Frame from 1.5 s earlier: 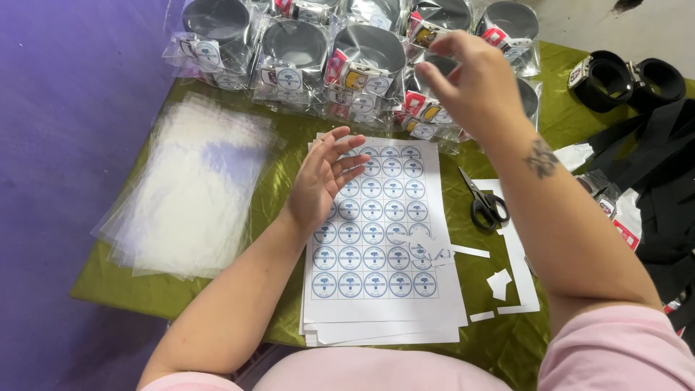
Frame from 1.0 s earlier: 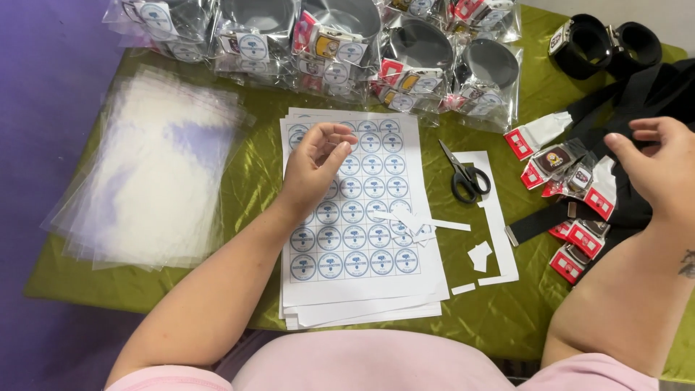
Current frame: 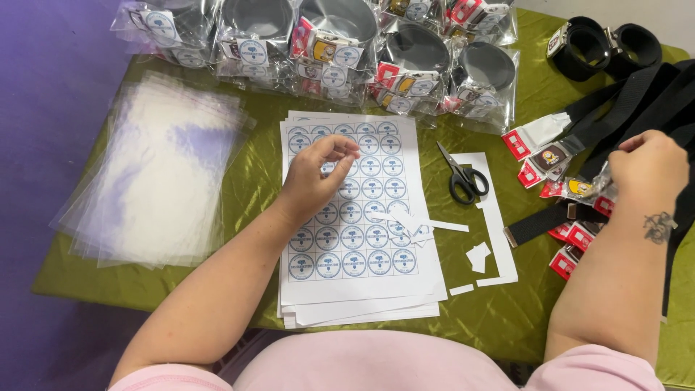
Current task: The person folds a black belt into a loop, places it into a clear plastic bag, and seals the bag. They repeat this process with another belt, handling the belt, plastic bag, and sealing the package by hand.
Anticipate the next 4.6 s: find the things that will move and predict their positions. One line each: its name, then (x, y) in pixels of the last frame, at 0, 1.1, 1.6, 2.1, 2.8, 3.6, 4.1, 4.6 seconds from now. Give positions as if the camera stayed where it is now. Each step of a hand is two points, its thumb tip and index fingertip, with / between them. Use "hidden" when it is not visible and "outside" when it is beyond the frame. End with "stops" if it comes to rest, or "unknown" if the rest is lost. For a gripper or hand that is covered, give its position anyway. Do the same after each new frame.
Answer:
black belt with metal buckle: (610, 172) (435, 183) (436, 197) (418, 240) (410, 175) (427, 163) (429, 235) (437, 161)
left hand: (352, 159)/(358, 152) (385, 183)/(370, 183) (364, 188)/(381, 151) (406, 253)/(386, 246) (283, 166)/(280, 174) (354, 157)/(361, 147) (419, 232)/(387, 233) (324, 174)/(313, 178)
right hand: (623, 157)/(621, 154) (459, 193)/(460, 188) (479, 191)/(471, 183) (424, 250)/(418, 247) (546, 182)/(540, 197) (487, 212)/(490, 210) (441, 245)/(445, 235) (588, 153)/(590, 157)

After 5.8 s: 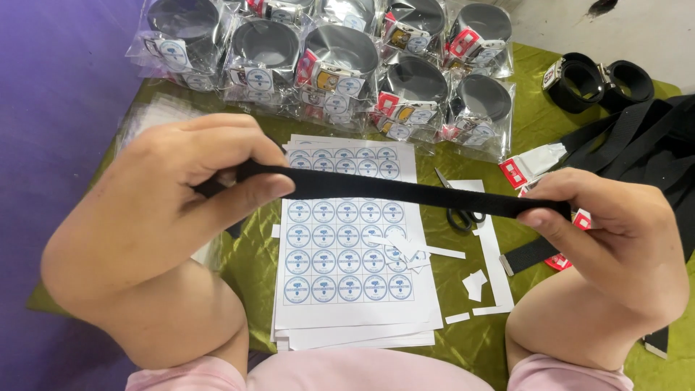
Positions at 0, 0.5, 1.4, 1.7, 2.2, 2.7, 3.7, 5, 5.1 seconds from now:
black belt with metal buckle: (396, 191) (394, 176) (412, 231) (423, 166) (434, 184) (443, 181) (427, 200) (434, 248) (440, 245)
left hand: (287, 184)/(278, 186) (277, 177)/(272, 175) (373, 216)/(371, 213) (407, 225)/(394, 169) (439, 209)/(468, 166) (433, 203)/(419, 199) (411, 198)/(435, 161) (452, 221)/(477, 226) (450, 227)/(477, 233)
right hand: (531, 212)/(531, 206) (583, 182)/(572, 180) (488, 232)/(457, 219) (553, 259)/(529, 250) (597, 214)/(578, 198) (542, 176)/(543, 190) (451, 205)/(429, 188) (427, 206)/(431, 206) (426, 205)/(423, 200)

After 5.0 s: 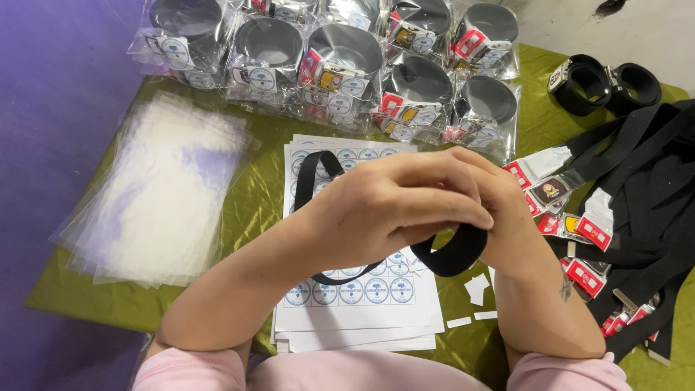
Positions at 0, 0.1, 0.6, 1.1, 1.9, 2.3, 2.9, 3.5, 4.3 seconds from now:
black belt with metal buckle: (440, 241) (446, 239) (449, 213) (452, 210) (446, 214) (436, 218) (437, 213) (447, 214) (474, 232)
left hand: (460, 214)/(486, 219) (457, 220)/(486, 227) (437, 187)/(443, 178) (455, 191)/(480, 111) (434, 194)/(468, 108) (439, 179)/(466, 174) (420, 177)/(441, 165) (441, 181)/(440, 171) (453, 211)/(470, 98)
right hand: (433, 199)/(437, 199) (432, 198)/(429, 193) (463, 202)/(443, 167) (446, 177)/(428, 170) (447, 181)/(435, 159) (432, 181)/(428, 157) (433, 193)/(439, 172) (448, 188)/(445, 169) (491, 202)/(516, 185)

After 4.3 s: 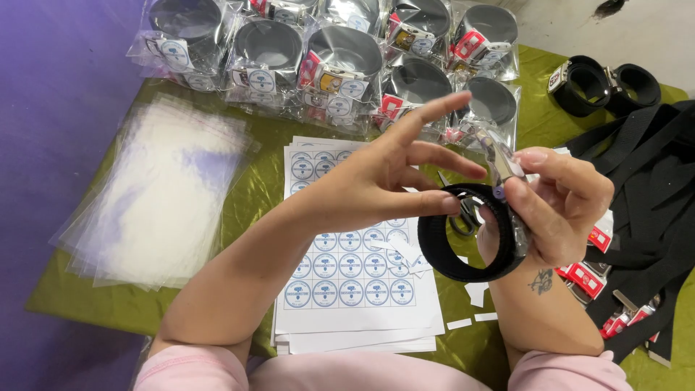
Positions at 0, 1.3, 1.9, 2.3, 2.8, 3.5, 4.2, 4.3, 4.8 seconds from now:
black belt with metal buckle: (472, 230) (379, 186) (385, 178) (382, 174) (389, 183) (390, 183) (399, 181) stops
clear plastic bag: hidden hidden hidden hidden (171, 166) (162, 166) (313, 140) stops
left hand: (451, 209)/(468, 98) (349, 202)/(357, 181) (355, 185)/(358, 163) (377, 205)/(380, 182) (345, 166)/(345, 139) (231, 131)/(219, 122) (361, 184)/(369, 181) (355, 182)/(371, 173) (343, 183)/(356, 178)
right hand: (489, 200)/(514, 183) (383, 204)/(378, 197) (399, 199)/(392, 183) (397, 205)/(402, 184) (386, 208)/(385, 194) (382, 212)/(387, 192) (389, 209)/(398, 181) (392, 204)/(397, 194) (395, 205)/(404, 197)

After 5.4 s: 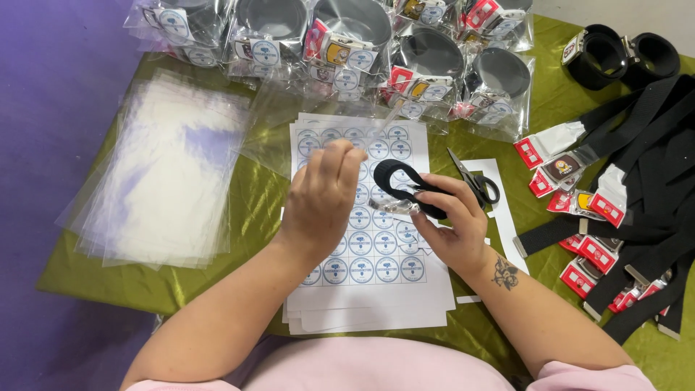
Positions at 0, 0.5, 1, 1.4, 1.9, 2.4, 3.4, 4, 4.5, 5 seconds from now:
black belt with metal buckle: (408, 190) (412, 195) (397, 193) (390, 185) (424, 184) (395, 190) (398, 178) (401, 181) (389, 179) (388, 187)
clear plastic bag: (324, 133) (346, 146) (347, 155) (351, 154) (389, 140) (391, 183) (424, 208) (428, 213) (422, 212) (421, 212)
left hand: (342, 171)/(358, 157) (381, 204)/(408, 191) (414, 237)/(443, 226) (408, 239)/(449, 220) (301, 194)/(359, 142) (388, 210)/(395, 171) (355, 174)/(402, 169) (374, 185)/(413, 187) (356, 164)/(390, 166) (348, 166)/(382, 153)
right hand: (416, 206)/(419, 197) (412, 210)/(417, 200) (409, 233)/(410, 195) (406, 225)/(408, 191) (430, 204)/(431, 178) (398, 217)/(399, 182) (399, 210)/(398, 194) (395, 213)/(398, 202) (393, 218)/(389, 189) (393, 218)/(387, 208)

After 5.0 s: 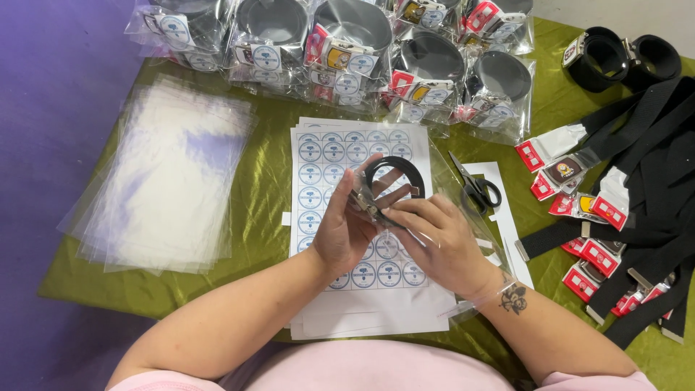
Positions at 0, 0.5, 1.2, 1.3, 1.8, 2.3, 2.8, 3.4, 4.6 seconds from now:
black belt with metal buckle: (390, 191) (392, 181) (392, 179) (397, 180) (389, 187) (396, 180) (388, 180) (353, 146) (369, 154)
clear plastic bag: (424, 217) (425, 215) (426, 217) (428, 217) (423, 217) (435, 226) (418, 212) (401, 152) (407, 164)
left hand: (350, 171)/(384, 157) (350, 172)/(389, 159) (358, 174)/(396, 164) (360, 174)/(394, 165) (376, 181)/(381, 156) (404, 209)/(394, 181) (367, 163)/(365, 164) (343, 152)/(328, 133) (361, 155)/(338, 133)
right hand: (395, 223)/(389, 213) (401, 212)/(393, 202) (401, 210)/(396, 198) (401, 213)/(398, 201) (378, 231)/(379, 212) (400, 216)/(396, 202) (394, 213)/(386, 202) (510, 148)/(475, 133) (433, 265)/(431, 246)

